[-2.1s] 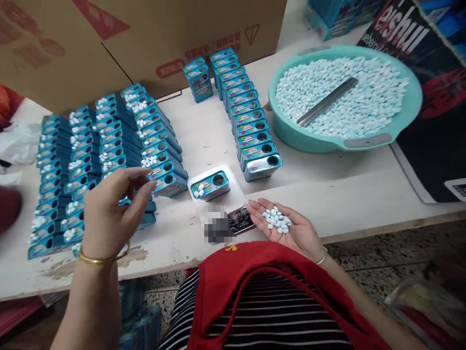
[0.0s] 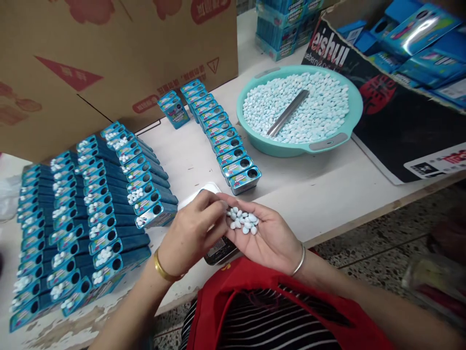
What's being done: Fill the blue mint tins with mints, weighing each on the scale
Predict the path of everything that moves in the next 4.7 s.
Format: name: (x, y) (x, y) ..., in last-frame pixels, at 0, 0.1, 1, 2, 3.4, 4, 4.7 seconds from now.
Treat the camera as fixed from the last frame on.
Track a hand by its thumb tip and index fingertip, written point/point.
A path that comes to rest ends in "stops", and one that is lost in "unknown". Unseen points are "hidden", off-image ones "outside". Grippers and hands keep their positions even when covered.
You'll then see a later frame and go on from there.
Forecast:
handful of white mints: (242, 220) (242, 218) (278, 234) (267, 247) (287, 226) (291, 230) (280, 229)
left hand: (226, 217)/(230, 214) (216, 209)/(220, 207) (258, 254)/(265, 239) (250, 246)/(253, 246) (236, 227)/(240, 230) (191, 242)/(193, 236) (204, 217)/(193, 199)
right hand: (237, 200)/(222, 192) (237, 198)/(223, 191) (275, 218)/(259, 211) (259, 227)/(243, 223) (285, 208)/(268, 202) (284, 215)/(275, 208) (273, 216)/(266, 213)

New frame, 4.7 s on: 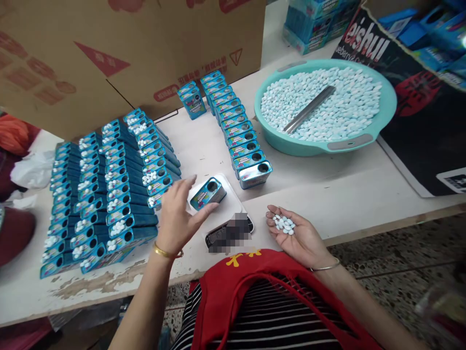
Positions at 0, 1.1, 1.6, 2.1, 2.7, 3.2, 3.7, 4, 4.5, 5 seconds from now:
blue mint tin: (208, 193) (208, 193) (184, 143) (186, 103) (193, 110) stops
blue mint tin: (157, 200) (157, 200) (157, 200) (157, 200) (161, 193) (210, 197) (202, 201) stops
handful of white mints: (284, 224) (280, 227) (271, 221) (271, 213) (267, 235) (269, 240) (278, 237) (274, 238) (268, 240) (261, 233)
left hand: (210, 202)/(201, 183) (173, 201)/(173, 194) (184, 152)/(184, 139) (187, 106)/(185, 96) (166, 204)/(167, 206) (214, 200)/(208, 202) (283, 249)/(284, 239) (287, 258)/(285, 248) (180, 220)/(175, 211) (196, 210)/(199, 198)
right hand: (278, 211)/(272, 207) (273, 216)/(263, 207) (261, 208)/(255, 204) (263, 201)/(259, 197) (257, 222)/(248, 217) (261, 224)/(247, 219) (270, 222)/(255, 217) (270, 226)/(258, 221) (261, 223)/(251, 220) (254, 220)/(243, 216)

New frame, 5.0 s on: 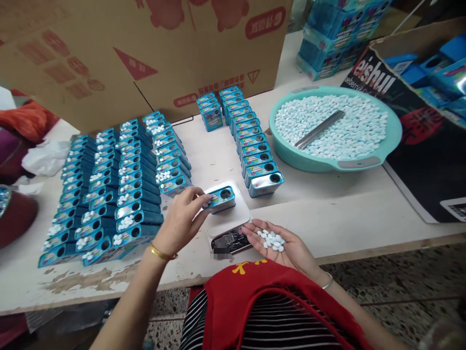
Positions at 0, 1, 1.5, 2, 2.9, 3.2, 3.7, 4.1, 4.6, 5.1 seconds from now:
blue mint tin: (220, 198) (220, 198) (220, 198) (220, 198) (220, 198) (220, 198) (220, 198) (219, 200) (218, 200) (207, 134)
handful of white mints: (272, 239) (226, 224) (231, 229) (240, 229) (272, 232) (260, 231) (290, 226) (288, 228) (291, 227) (287, 218)
left hand: (210, 209)/(214, 198) (206, 204)/(207, 204) (205, 205)/(208, 198) (225, 218)/(225, 209) (213, 197)/(216, 188) (221, 202)/(224, 199) (212, 207)/(208, 185) (219, 211)/(210, 193) (199, 202)/(196, 184) (206, 138)/(203, 130)
right hand: (265, 225)/(254, 221) (221, 211)/(210, 210) (226, 214)/(215, 214) (236, 214)/(227, 212) (267, 217)/(258, 212) (253, 217)/(244, 213) (285, 214)/(277, 206) (284, 214)/(275, 208) (287, 215)/(279, 207) (280, 208)/(276, 201)

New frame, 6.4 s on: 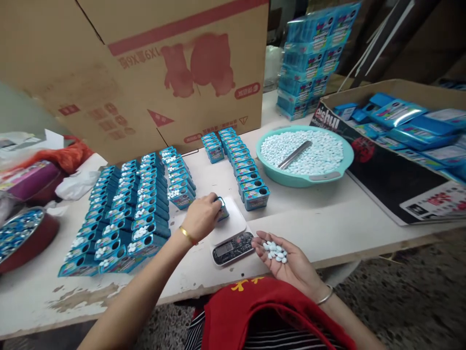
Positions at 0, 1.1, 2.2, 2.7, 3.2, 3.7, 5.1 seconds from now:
blue mint tin: (221, 209) (220, 213) (245, 151) (276, 124) (246, 146) (220, 208) (218, 196)
handful of white mints: (275, 252) (289, 276) (269, 172) (293, 138) (286, 151) (273, 203) (254, 223)
left hand: (221, 212)/(218, 212) (278, 272)/(281, 272) (244, 161)/(244, 146) (279, 133)/(290, 124) (251, 155)/(242, 143) (222, 215)/(213, 203) (235, 232)/(241, 222)
right hand: (267, 237)/(261, 233) (274, 255)/(274, 253) (270, 161)/(265, 157) (294, 128)/(297, 125) (289, 143)/(287, 137) (272, 192)/(264, 186) (252, 213)/(243, 208)

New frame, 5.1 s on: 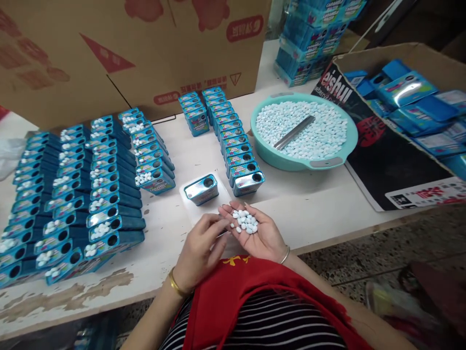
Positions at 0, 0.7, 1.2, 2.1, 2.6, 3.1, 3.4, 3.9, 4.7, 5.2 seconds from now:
blue mint tin: (201, 189) (201, 189) (201, 189) (201, 189) (199, 123) (199, 127) stops
blue mint tin: (154, 181) (154, 181) (154, 181) (154, 181) (154, 181) (154, 181) (162, 180) (209, 191) (204, 191) (204, 191)
handful of white mints: (245, 221) (253, 216) (262, 213) (260, 212) (262, 210) (254, 219) (257, 228) (260, 231) (268, 234) (249, 224)
left hand: (224, 236)/(231, 224) (206, 191)/(195, 171) (190, 193)/(169, 163) (203, 196)/(197, 176) (200, 128)/(199, 119) (165, 176)/(158, 172) (162, 182)/(162, 185) (213, 194)/(210, 189) (265, 238)/(264, 240) (213, 191)/(216, 189)
right hand: (243, 207)/(233, 203) (253, 203)/(243, 198) (261, 202)/(252, 196) (259, 201)/(250, 195) (259, 197)/(251, 192) (250, 206)/(241, 202) (252, 212)/(242, 209) (255, 217)/(245, 213) (257, 218)/(249, 212) (244, 210)/(234, 206)

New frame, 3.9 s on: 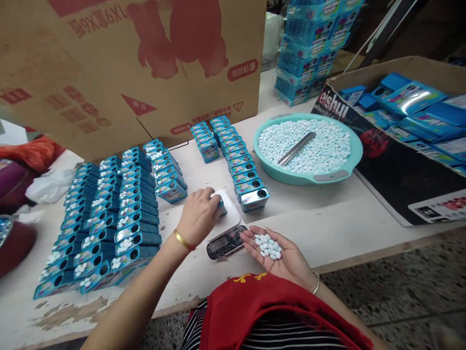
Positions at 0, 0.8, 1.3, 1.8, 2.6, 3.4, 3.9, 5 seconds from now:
handful of white mints: (268, 246) (277, 249) (257, 238) (263, 236) (266, 237) (260, 233) (250, 239) (259, 231)
left hand: (222, 209)/(219, 205) (273, 253)/(273, 255) (220, 207)/(222, 205) (179, 208)/(180, 204) (199, 215)/(201, 202) (214, 198)/(218, 197) (219, 220)/(219, 206) (200, 168)/(195, 159)
right hand: (262, 231)/(252, 227) (266, 233)/(258, 226) (252, 224)/(241, 220) (259, 224)/(249, 219) (262, 222)/(254, 219) (255, 220)/(247, 218) (245, 225)/(235, 224) (252, 217)/(244, 217)

